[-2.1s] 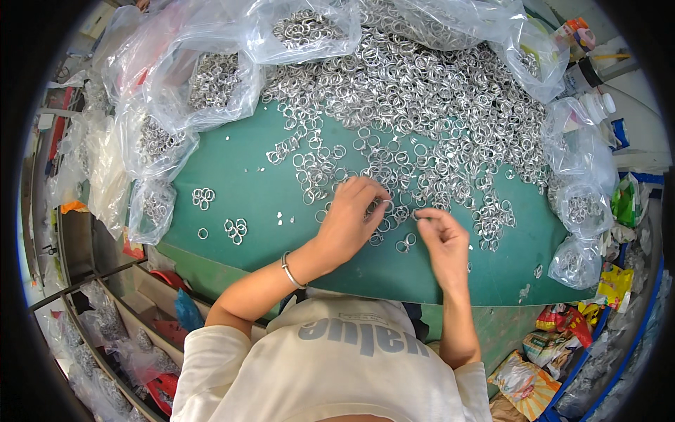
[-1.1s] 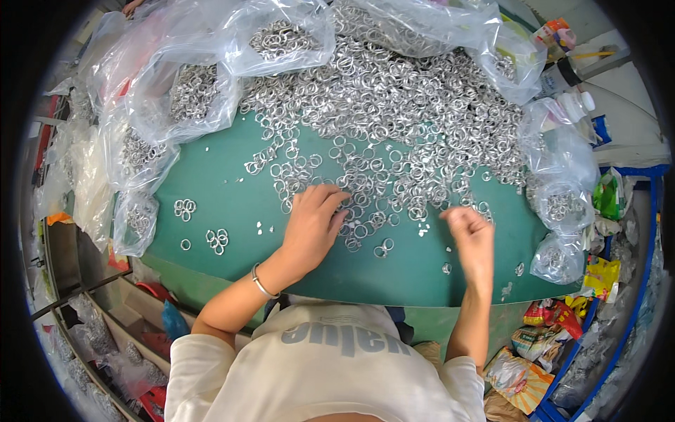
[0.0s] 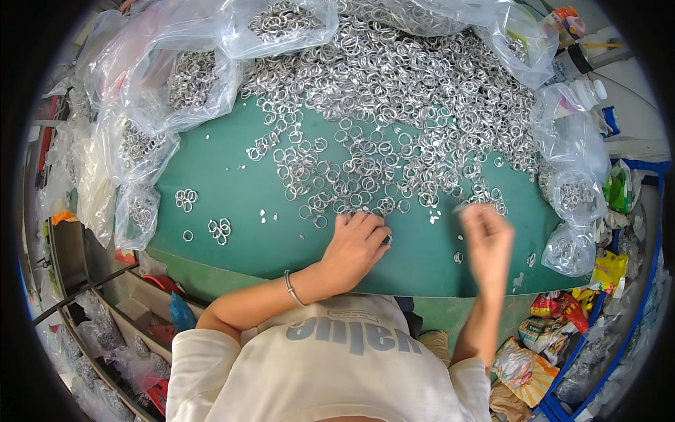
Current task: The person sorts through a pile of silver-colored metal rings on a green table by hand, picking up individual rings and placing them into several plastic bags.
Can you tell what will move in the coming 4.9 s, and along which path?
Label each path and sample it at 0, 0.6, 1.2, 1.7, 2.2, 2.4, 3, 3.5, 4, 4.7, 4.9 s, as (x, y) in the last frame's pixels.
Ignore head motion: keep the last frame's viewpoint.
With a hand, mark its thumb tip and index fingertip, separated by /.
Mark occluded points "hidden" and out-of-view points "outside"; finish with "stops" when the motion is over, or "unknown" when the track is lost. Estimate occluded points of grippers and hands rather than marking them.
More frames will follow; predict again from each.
tangled cluster of silver rings: hidden hidden hidden (405, 185) (402, 186) (401, 190) (394, 200) (402, 201) (400, 207) (402, 198) (404, 201)
silver metal ring: hidden (432, 211) (487, 179) hidden hidden hidden hidden hidden hidden hidden hidden
left hand: (385, 249)/(391, 232) (406, 233)/(416, 212) (370, 187)/(377, 160) (366, 179)/(373, 163) (388, 192)/(391, 169) (396, 198)/(398, 182) (392, 204)/(400, 187) (392, 202)/(399, 193) (389, 200)/(396, 191) (388, 208)/(395, 191) (389, 209)/(395, 190)
right hand: (470, 210)/(469, 209) (446, 207)/(443, 206) (493, 177)/(498, 170) (402, 178)/(407, 173) (410, 189)/(404, 188) (413, 194)/(406, 191) (411, 198)/(406, 199) (411, 194)/(405, 200) (404, 202)/(399, 203) (415, 199)/(408, 204) (410, 204)/(410, 207)

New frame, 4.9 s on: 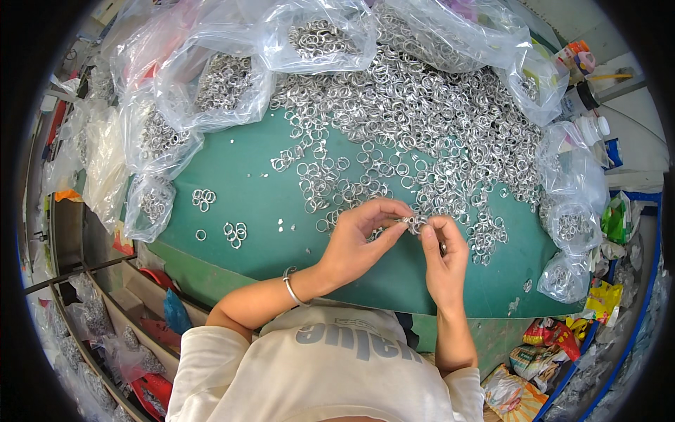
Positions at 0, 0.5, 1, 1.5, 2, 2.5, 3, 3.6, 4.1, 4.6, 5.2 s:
tangled cluster of silver rings: (416, 223) (418, 224) (416, 227) (412, 231) (414, 234) (411, 231) (414, 234) (409, 236) (412, 234) (408, 232) (413, 236)
left hand: (401, 229)/(408, 213) (399, 236)/(412, 223) (398, 238)/(407, 227) (399, 241)/(401, 226) (400, 243)/(404, 230) (401, 252)/(406, 239) (402, 251)/(403, 237) (400, 238)/(409, 223) (409, 251)/(414, 218) (404, 248)/(414, 212) (398, 246)/(409, 228)
right hand: (420, 226)/(420, 228) (427, 224)/(429, 226) (418, 227)/(417, 226) (417, 236)/(418, 236) (419, 239)/(419, 240) (418, 236)/(417, 232) (416, 237)/(415, 234) (411, 242)/(419, 234) (414, 237)/(417, 228) (419, 237)/(423, 229) (421, 238)/(418, 236)

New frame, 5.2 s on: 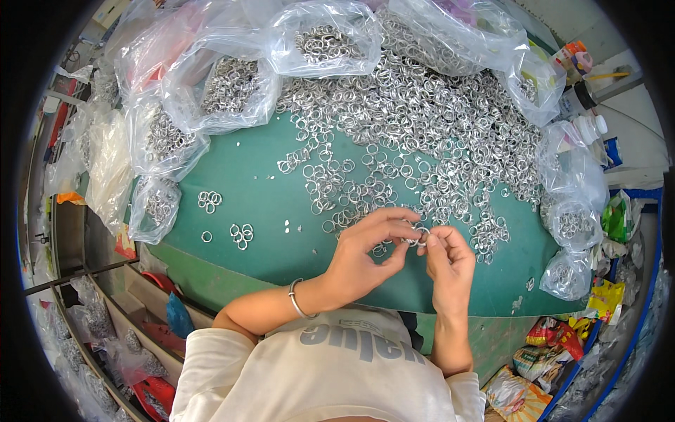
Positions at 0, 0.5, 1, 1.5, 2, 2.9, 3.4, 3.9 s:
tangled cluster of silver rings: (418, 235) (417, 237) (411, 238) (404, 248) (404, 251) (411, 254) stops
left hand: (403, 245)/(414, 227) (400, 243)/(408, 232) (398, 245)/(409, 229) (398, 244)/(407, 238) (398, 244)/(408, 238) (397, 265)/(403, 229) (399, 265)/(410, 232) (395, 259)/(411, 237)
right hand: (425, 237)/(423, 235) (419, 244)/(420, 242) (410, 248)/(419, 243) (414, 250)/(417, 241) (412, 258)/(418, 249) (425, 248)/(425, 247) (423, 248)/(426, 247) (421, 247)/(421, 247)

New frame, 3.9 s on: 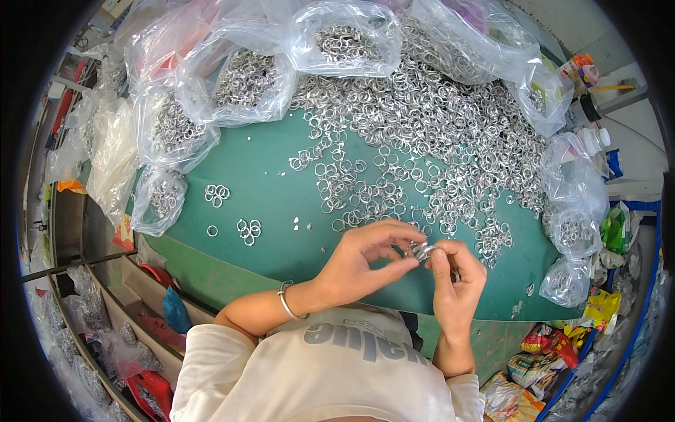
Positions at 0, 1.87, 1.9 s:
tangled cluster of silver rings: (421, 251) (412, 263) (411, 263)
left hand: (406, 259)/(422, 238) (401, 266)/(410, 246) (401, 266)/(409, 247)
right hand: (431, 248)/(430, 248) (420, 266)/(424, 268) (421, 265)/(425, 267)

